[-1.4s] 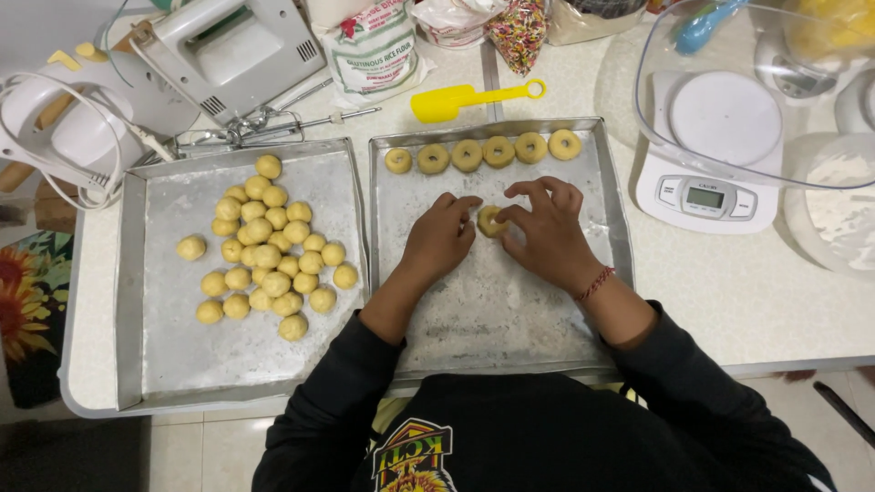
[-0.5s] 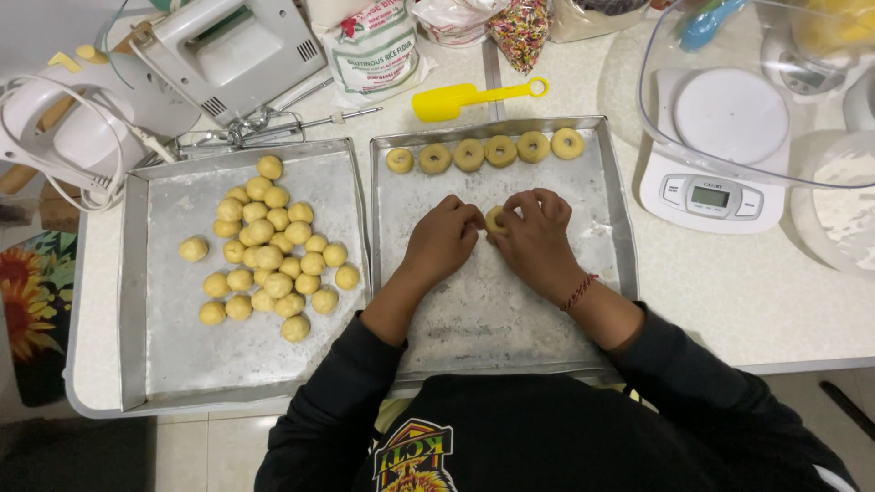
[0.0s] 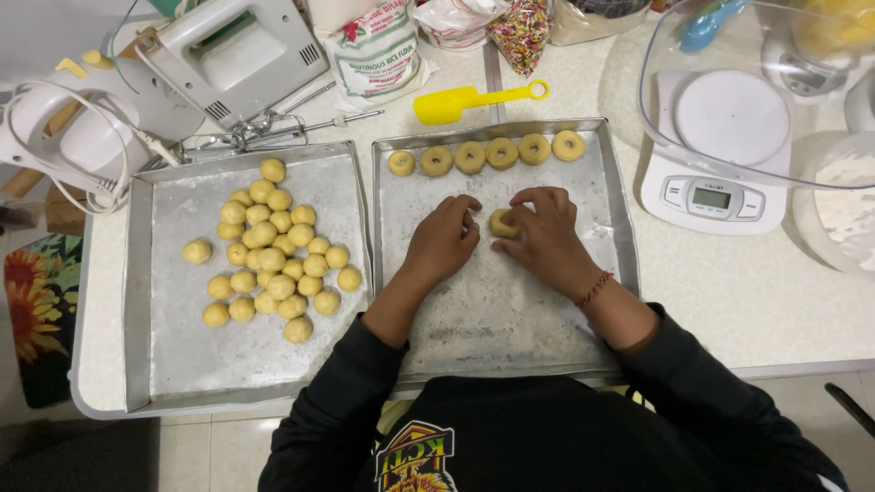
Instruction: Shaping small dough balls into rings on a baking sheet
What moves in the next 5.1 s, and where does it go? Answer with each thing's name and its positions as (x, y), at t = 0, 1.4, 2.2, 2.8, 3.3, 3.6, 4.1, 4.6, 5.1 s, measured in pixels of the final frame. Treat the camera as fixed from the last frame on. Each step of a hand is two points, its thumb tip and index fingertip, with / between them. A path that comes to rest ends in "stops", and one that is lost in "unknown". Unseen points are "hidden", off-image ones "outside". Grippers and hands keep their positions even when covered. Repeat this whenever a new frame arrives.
left hand: (473, 229)/(478, 211) (475, 225)/(476, 203) (476, 228)/(477, 206) (477, 231)/(489, 209) (476, 230)/(483, 218) (478, 233)/(489, 208) (477, 229)/(482, 206) (483, 231)/(487, 219) (460, 210)/(460, 187)
right hand: (502, 245)/(507, 228) (507, 223)/(520, 216) (496, 225)/(512, 215) (502, 237)/(506, 225) (494, 239)/(508, 226) (495, 238)/(502, 227) (503, 224)/(497, 207) (501, 227)/(494, 216) (474, 255)/(471, 207)

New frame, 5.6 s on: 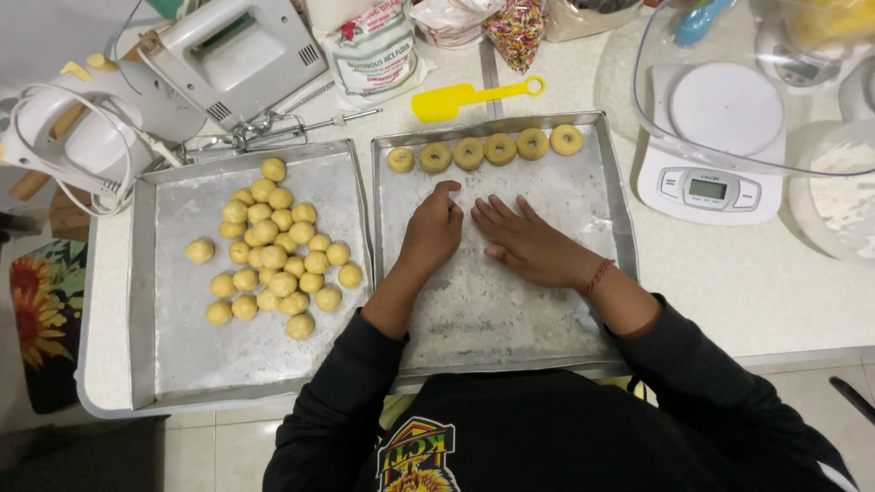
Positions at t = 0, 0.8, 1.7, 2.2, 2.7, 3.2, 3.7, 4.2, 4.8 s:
small yellow dough ring: hidden (497, 218) (580, 172) stops
yellow dough piece: (273, 169) (273, 169) (273, 169) (273, 169) (273, 169) (274, 162) (491, 240) (488, 240) (484, 240)
left hand: (454, 208)/(457, 189) (496, 227)/(491, 218) (488, 228)/(482, 211) (483, 254)/(476, 230) (284, 182)/(265, 173) (284, 163)/(255, 160) (495, 258)/(489, 225) (478, 264)/(479, 218) (476, 262)/(479, 220)
right hand: (483, 247)/(466, 211) (501, 229)/(508, 196) (537, 213)/(538, 203) (565, 186)/(556, 157) (550, 202)/(554, 173) (528, 235)/(531, 201) (528, 234)/(530, 202) (480, 293)/(472, 233) (492, 261)/(471, 226)

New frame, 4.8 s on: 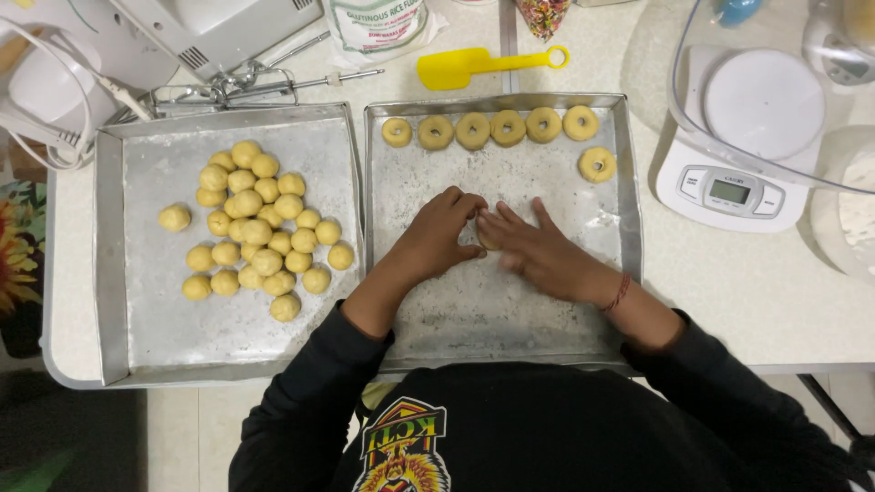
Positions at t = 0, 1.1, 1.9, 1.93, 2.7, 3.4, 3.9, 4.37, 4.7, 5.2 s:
left hand: (477, 254)/(484, 209) (480, 243)/(497, 214) (470, 234)/(482, 229) (473, 238)/(483, 228) (486, 250)/(488, 229) (471, 246)/(471, 229) (470, 257)/(468, 235) (472, 249)/(465, 234) (474, 246)/(470, 241) (472, 246)/(473, 243)
right hand: (497, 260)/(475, 215) (502, 253)/(510, 227) (524, 240)/(516, 235) (523, 240)/(515, 233) (508, 248)/(510, 238) (510, 245)/(482, 232) (498, 260)/(483, 222) (492, 271)/(478, 235) (488, 282)/(479, 236) (500, 268)/(488, 250)

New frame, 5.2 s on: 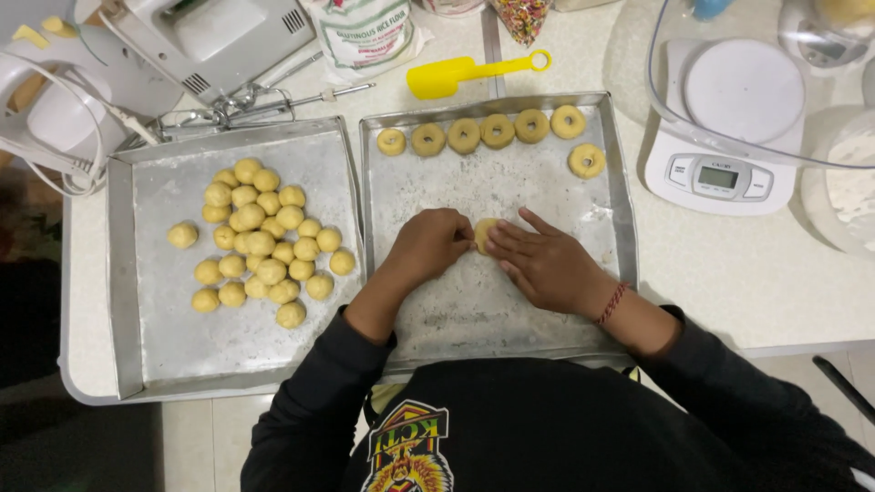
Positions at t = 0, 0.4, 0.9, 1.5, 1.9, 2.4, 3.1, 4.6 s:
left hand: (468, 245)/(469, 242) (473, 243)/(475, 225) (450, 252)/(480, 236) (453, 213)/(467, 209) (456, 217)/(470, 209) (453, 213)/(468, 207) (479, 243)/(482, 210) (498, 233)/(481, 187)
right hand: (495, 264)/(484, 248) (506, 256)/(503, 251) (505, 248)/(491, 230) (495, 256)/(481, 237) (478, 295)/(463, 243) (493, 260)/(474, 226) (524, 224)/(510, 211) (496, 241)/(498, 232)

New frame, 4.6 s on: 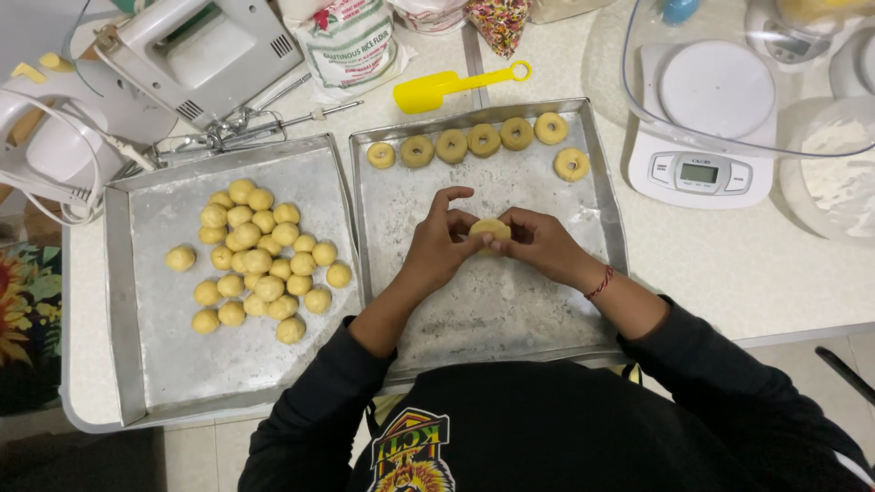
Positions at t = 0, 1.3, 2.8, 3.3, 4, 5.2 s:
left hand: (489, 239)/(470, 196) (486, 238)/(469, 198) (483, 246)/(474, 218) (468, 244)/(475, 217) (476, 247)/(478, 234) (470, 249)/(473, 230)
right hand: (488, 247)/(490, 238) (493, 241)/(493, 232) (503, 237)/(499, 219) (491, 252)/(488, 231) (488, 255)/(497, 236) (492, 261)/(499, 246)

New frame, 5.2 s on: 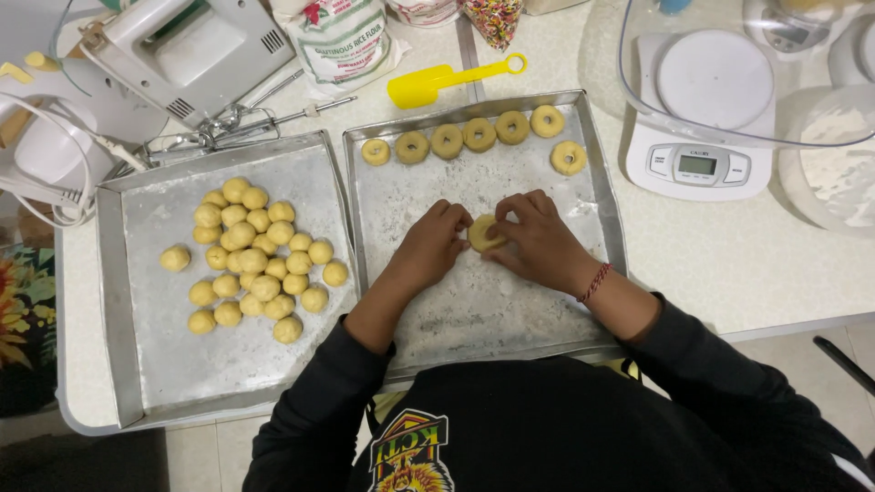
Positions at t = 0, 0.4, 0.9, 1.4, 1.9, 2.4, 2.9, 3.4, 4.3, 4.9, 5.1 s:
left hand: (466, 243)/(469, 224) (468, 245)/(467, 237) (476, 247)/(481, 214) (470, 247)/(471, 230) (472, 245)/(472, 239) (467, 242)/(471, 224) (463, 237)/(470, 235) (469, 242)/(472, 243) (480, 237)/(479, 211) (483, 249)/(484, 230) (482, 238)/(485, 223)
right hand: (489, 254)/(496, 239) (485, 258)/(497, 237) (493, 253)/(501, 235) (490, 252)/(498, 239) (486, 250)/(498, 240) (487, 249)/(500, 240) (492, 253)/(504, 238) (483, 256)/(504, 235) (497, 244)/(499, 211) (496, 245)/(494, 224) (492, 235)/(495, 220)

